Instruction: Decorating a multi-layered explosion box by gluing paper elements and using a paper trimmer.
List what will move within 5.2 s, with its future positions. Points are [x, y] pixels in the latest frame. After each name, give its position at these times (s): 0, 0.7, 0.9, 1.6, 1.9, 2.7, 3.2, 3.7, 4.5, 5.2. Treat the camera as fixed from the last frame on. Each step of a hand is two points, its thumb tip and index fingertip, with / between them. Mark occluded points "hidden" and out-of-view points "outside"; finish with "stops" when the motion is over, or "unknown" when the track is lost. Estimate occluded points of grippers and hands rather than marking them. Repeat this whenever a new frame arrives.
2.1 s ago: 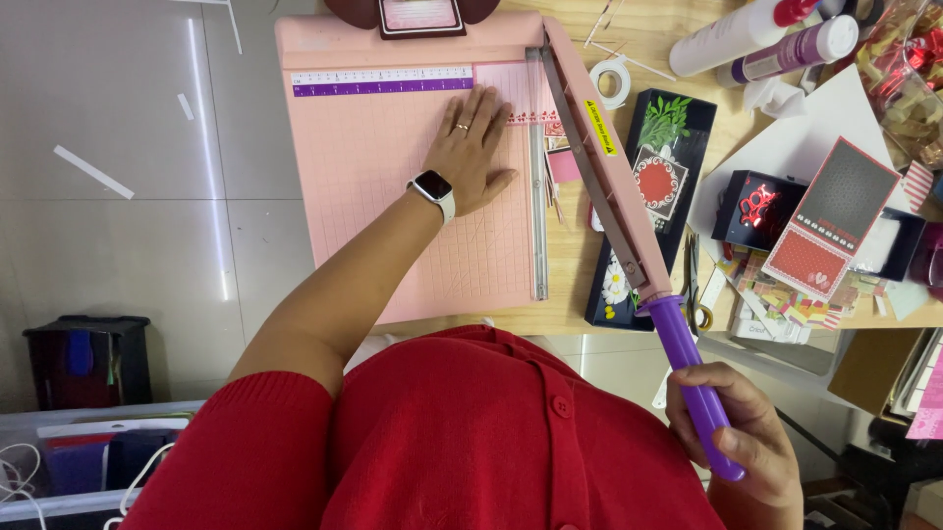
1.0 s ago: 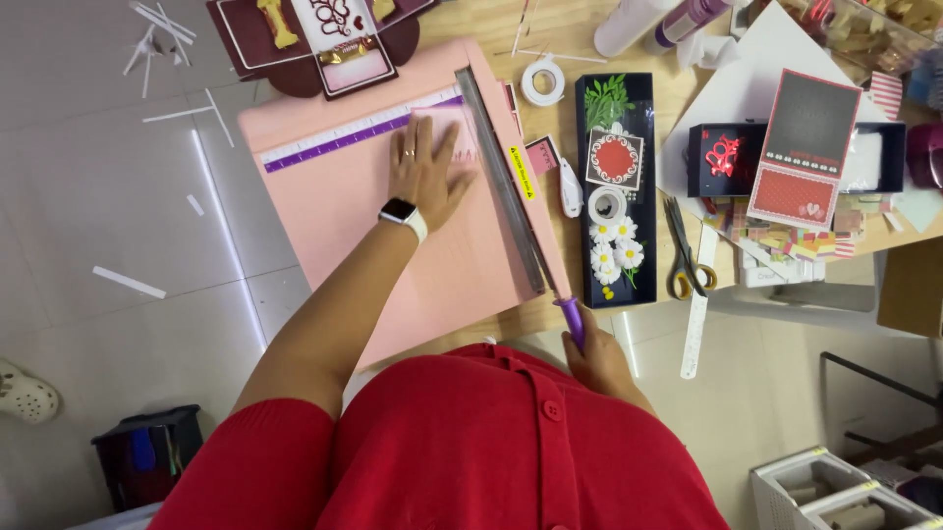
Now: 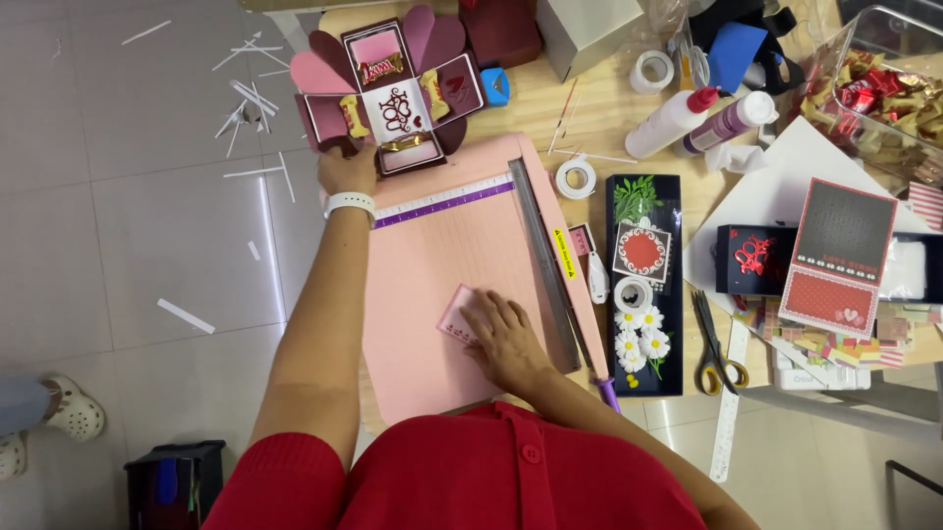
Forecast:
small pink patterned note card: [464, 315] [484, 330] [503, 338] [568, 349] [565, 337] [455, 344] [447, 346] [451, 359] [449, 346] [453, 353]
maroon and pink explosion box with candy bars: [396, 112] [400, 160] [409, 235] [432, 300] [438, 290] [432, 275] [433, 271] [435, 277] stops
left hand: [383, 149]/[361, 152] [374, 220]/[344, 204] [380, 304]/[357, 284] [420, 381]/[391, 353] [432, 379]/[451, 335] [417, 330]/[414, 313] [431, 355]/[418, 313] [428, 349]/[421, 329] [436, 373]/[421, 320] [440, 383]/[422, 323]
right hand: [467, 350]/[460, 306] [487, 357]/[491, 309] [507, 366]/[513, 315] [580, 371]/[582, 345] [597, 364]/[593, 338] [485, 361]/[480, 346] [478, 359]/[483, 341] [477, 367]/[473, 325] [479, 368]/[470, 310] [481, 369]/[473, 315]

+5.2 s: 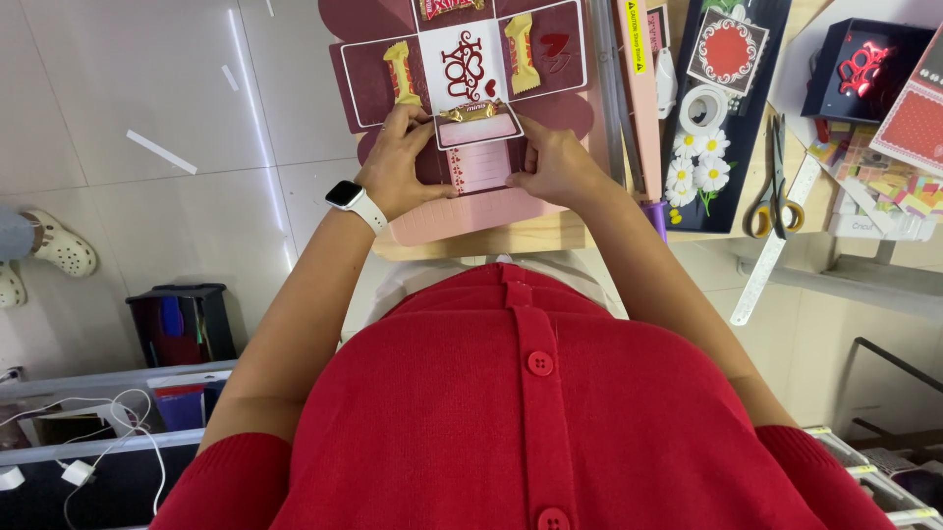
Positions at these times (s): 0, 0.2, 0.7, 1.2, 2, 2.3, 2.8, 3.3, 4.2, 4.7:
small pink patterned note card: [480, 165] [480, 165] [478, 160] [479, 153] [526, 192] [562, 158] [573, 142] [481, 186] [520, 107] [556, 134]
blue corner rounder punch: hidden hidden hidden hidden outside outside outside outside [627, 75] [608, 137]
left hand: [464, 197]/[446, 123] [465, 199]/[446, 122] [435, 145]/[441, 124] [450, 168]/[443, 121] [507, 190]/[522, 175] [554, 162]/[559, 134] [569, 140]/[571, 120] [478, 179]/[469, 169] [513, 115]/[505, 41] [546, 137]/[564, 72]
right hand: [511, 187]/[506, 120] [512, 186]/[505, 120] [512, 187]/[505, 123] [514, 188]/[503, 115] [605, 159]/[613, 126] [676, 107]/[684, 90] [648, 37]/[655, 18] outside [633, 71]/[642, 45] [615, 138]/[617, 114]

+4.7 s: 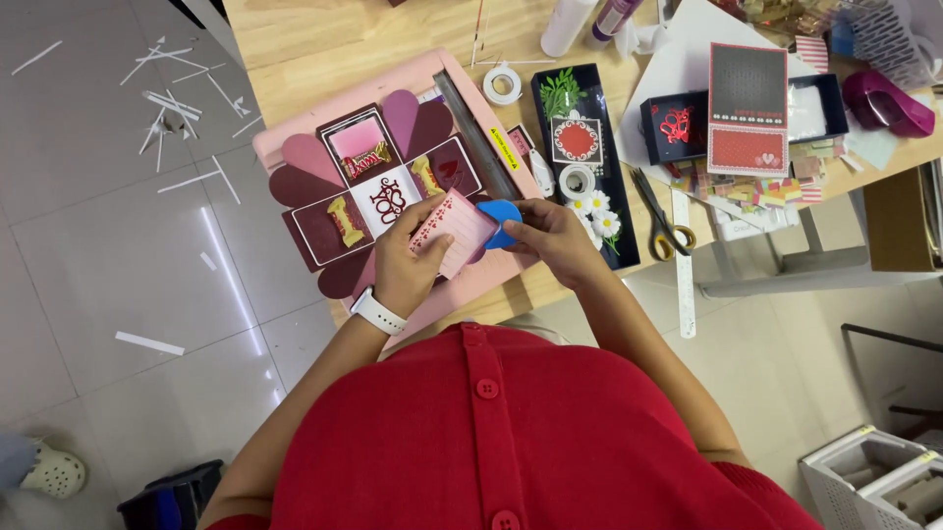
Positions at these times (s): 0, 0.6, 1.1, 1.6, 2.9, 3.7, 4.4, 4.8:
small pink patterned note card: [454, 233] [458, 229] [490, 234] [474, 241] [473, 237] [479, 248] [484, 246] [477, 241]
blue corner rounder punch: [500, 224] [499, 226] [547, 242] [522, 238] [529, 240] [517, 240] [530, 245] [526, 236]
left hand: [449, 237]/[444, 193] [456, 233]/[450, 192] [491, 240]/[476, 213] [473, 227]/[465, 240] [481, 227]/[473, 229] [482, 238]/[473, 252] [477, 261]/[474, 226] [480, 232]/[474, 239]
right hand: [503, 224]/[503, 207] [503, 225]/[503, 214] [554, 239]/[553, 230] [527, 236]/[525, 226] [537, 241]/[532, 233] [518, 243]/[518, 230] [534, 243]/[530, 235] [530, 236]/[527, 227]

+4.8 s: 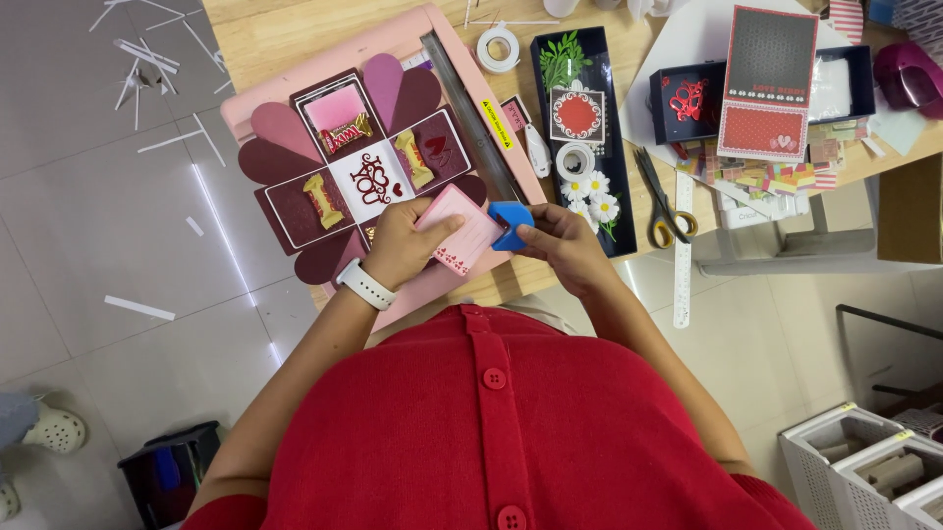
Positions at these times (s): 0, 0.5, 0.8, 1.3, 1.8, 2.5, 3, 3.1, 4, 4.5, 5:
small pink patterned note card: [460, 230] [461, 230] [465, 232] [448, 213] [409, 196] [477, 179] [538, 181] [543, 183] [443, 227] stops
maroon and pink explosion box with candy bars: [371, 180] [371, 180] [371, 180] [371, 180] [371, 180] [371, 180] [371, 180] [374, 181] [332, 110] stops
blue corner rounder punch: [511, 227] [507, 230] [510, 235] [533, 142] [510, 86] stops
white and pink adhesive tape runner: [536, 152] [536, 152] [536, 152] [536, 152] [536, 152] [536, 152] [536, 152] [536, 152] [535, 147] [540, 135] [478, 229]
left hand: [463, 220]/[456, 226] [464, 218]/[457, 227] [466, 224]/[458, 233] [443, 219]/[429, 186] [417, 183]/[401, 179] [443, 196]/[441, 195] [328, 211]/[256, 211] [301, 211]/[261, 218] [241, 135]/[205, 121] [438, 261]/[430, 235] [434, 255]/[424, 234]
right hand: [516, 226]/[514, 214] [510, 232]/[510, 218] [513, 234]/[512, 224] [535, 143]/[543, 137] [510, 72]/[531, 79] [496, 192]/[500, 195] [550, 200]/[552, 199] [552, 203]/[554, 201] [532, 149]/[541, 157] [535, 156]/[550, 138] [476, 237]/[469, 214]

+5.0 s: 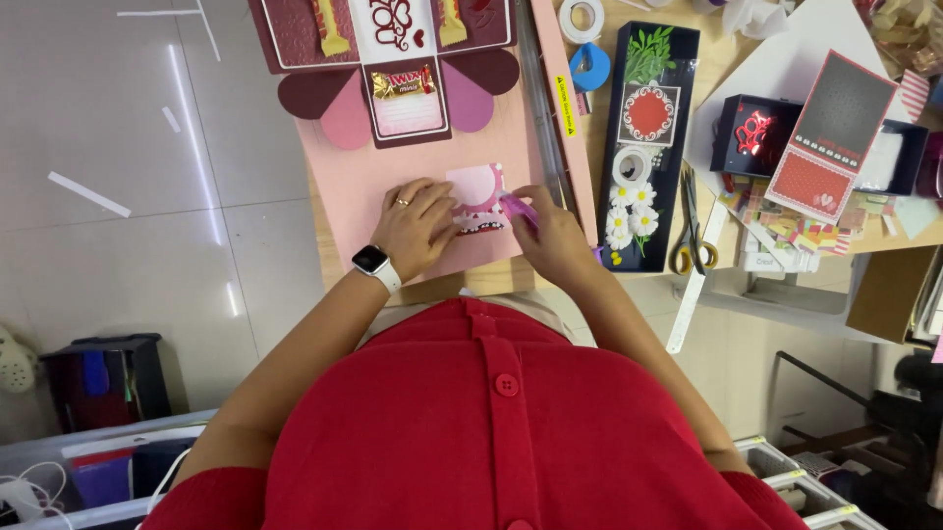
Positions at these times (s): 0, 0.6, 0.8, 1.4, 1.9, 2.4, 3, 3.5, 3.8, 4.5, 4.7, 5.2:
white and pink adhesive tape runner: [519, 211] [488, 211] [501, 225] [483, 234] [449, 209] [490, 242] [592, 138] [561, 190] [482, 233] [523, 221] [517, 193] [458, 184]
left hand: [462, 226]/[457, 200] [456, 232]/[452, 194] [462, 230]/[453, 194] [459, 229]/[453, 191] [437, 216]/[442, 169] [447, 234]/[453, 180] [464, 234]/[450, 187] [463, 228]/[448, 195] [458, 223]/[447, 197] [458, 224]/[446, 198] [459, 222]/[445, 199] [457, 223]/[442, 208]
right hand: [518, 219]/[516, 193] [494, 207]/[498, 201] [508, 226]/[511, 221] [491, 236]/[493, 224] [459, 219]/[463, 208] [489, 247]/[490, 232] [580, 140]/[596, 133] [552, 193]/[546, 185] [486, 239]/[480, 239] [516, 223]/[517, 223] [510, 199]/[510, 197] [459, 188]/[455, 183]

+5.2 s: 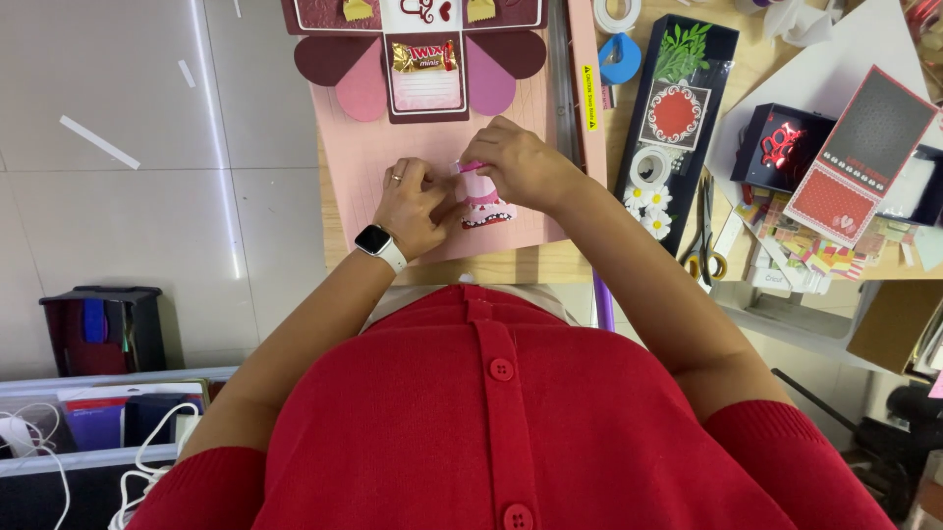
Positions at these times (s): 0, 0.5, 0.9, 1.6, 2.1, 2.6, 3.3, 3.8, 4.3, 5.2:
small pink patterned note card: [483, 196] [485, 191] [481, 191] [476, 149] [508, 105] [509, 114] [459, 81] [481, 101] [457, 104] [451, 111]
white and pink adhesive tape runner: [470, 166] [503, 156] [539, 145] [608, 108] [616, 128] [616, 128] [616, 128] [616, 128] hidden hidden
white craft glue bottle with red cap: hidden hidden hidden outside outside outside outside [865, 5] [730, 110] [815, 96]
left hand: [465, 207]/[451, 190] [461, 209]/[453, 185] [458, 209]/[456, 179] [455, 153]/[435, 128] [482, 114]/[464, 90] [494, 105]/[521, 77] [416, 73]/[482, 46] [435, 86]/[511, 55] [395, 93]/[485, 51] [395, 100]/[485, 55]
right hand: [471, 171]/[467, 165] [499, 159]/[497, 155] [535, 147]/[533, 145] [613, 98]/[617, 94] [547, 127]/[556, 98] [531, 134]/[538, 122] outside [922, 75]/outside [720, 141]/[822, 47] outside

